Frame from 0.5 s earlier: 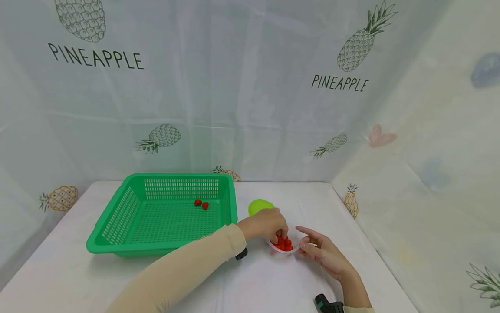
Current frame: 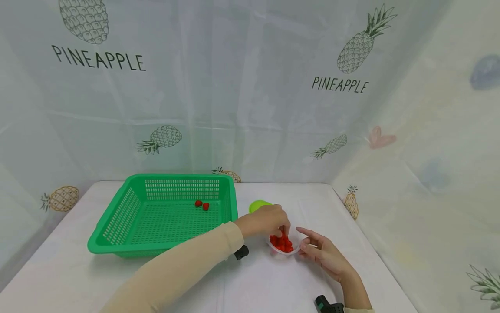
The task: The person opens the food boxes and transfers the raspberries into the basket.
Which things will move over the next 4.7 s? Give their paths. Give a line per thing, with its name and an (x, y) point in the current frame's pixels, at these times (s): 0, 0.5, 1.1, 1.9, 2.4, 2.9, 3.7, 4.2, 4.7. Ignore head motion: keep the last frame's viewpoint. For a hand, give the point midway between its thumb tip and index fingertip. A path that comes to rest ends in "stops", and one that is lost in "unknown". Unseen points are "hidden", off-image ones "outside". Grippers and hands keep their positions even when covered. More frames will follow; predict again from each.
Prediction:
red raspberry: (283, 231) (268, 202) (221, 183) (194, 195) (189, 201) (193, 203) stops
left hand: (285, 240) (271, 208) (222, 187) (194, 198) (189, 205) (190, 207) (195, 208) (221, 196) (263, 211)

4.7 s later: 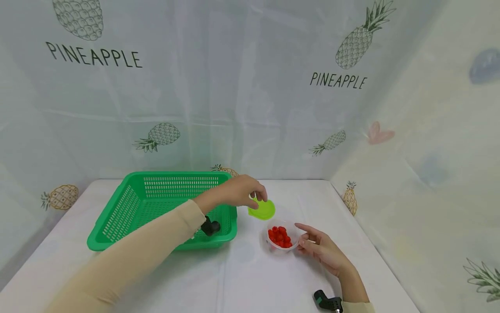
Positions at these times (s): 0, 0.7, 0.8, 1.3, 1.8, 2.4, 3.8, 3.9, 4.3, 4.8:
red raspberry: hidden hidden hidden hidden (281, 229) (281, 230) (206, 178) (203, 181) (199, 192) (199, 201)
left hand: (262, 208) (287, 228) (285, 229) (283, 234) (284, 233) (283, 234) (206, 182) (202, 184) (198, 195) (197, 203)

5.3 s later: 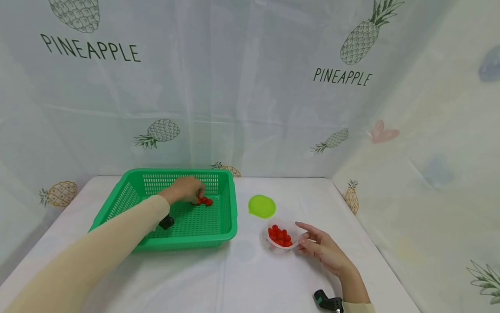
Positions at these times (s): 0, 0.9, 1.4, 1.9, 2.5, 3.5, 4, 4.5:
red raspberry: hidden hidden hidden hidden hidden (276, 228) (278, 223) (285, 210)
left hand: (198, 203) (242, 196) (279, 223) (279, 230) (280, 229) (279, 231) (282, 226) (288, 215)

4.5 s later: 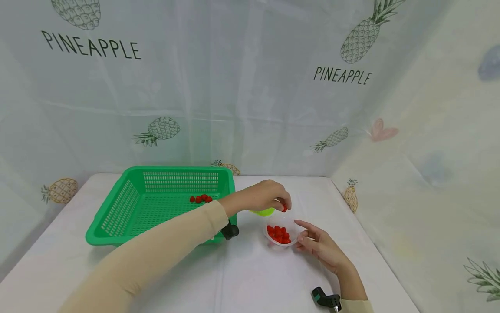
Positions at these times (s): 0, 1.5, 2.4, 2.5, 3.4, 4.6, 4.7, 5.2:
red raspberry: (284, 209) (188, 193) (186, 201) stops
left hand: (287, 213) (188, 194) (197, 193) (205, 191) (273, 216) (281, 234) stops

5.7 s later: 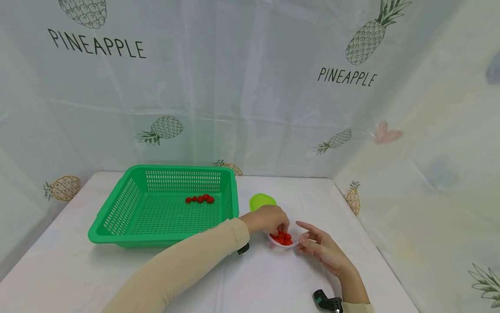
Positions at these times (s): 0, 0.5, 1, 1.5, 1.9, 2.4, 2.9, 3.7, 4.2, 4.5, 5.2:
red raspberry: hidden hidden (281, 234) (283, 230) (281, 213) (229, 177) (192, 178) (183, 193) (183, 200) stops
left hand: (282, 236) (282, 237) (282, 237) (285, 232) (284, 215) (229, 180) (192, 181) (182, 195) (182, 200) (182, 201) (200, 191)

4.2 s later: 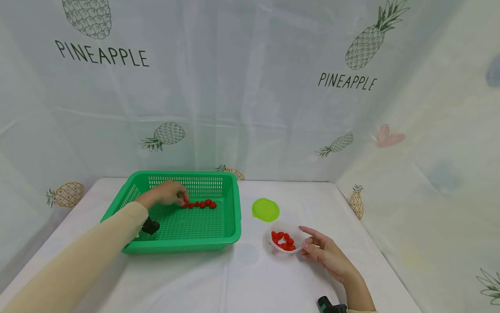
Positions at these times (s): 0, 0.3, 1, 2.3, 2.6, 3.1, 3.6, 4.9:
left hand: (184, 205) (184, 206) (202, 195) (289, 235) (292, 239) stops

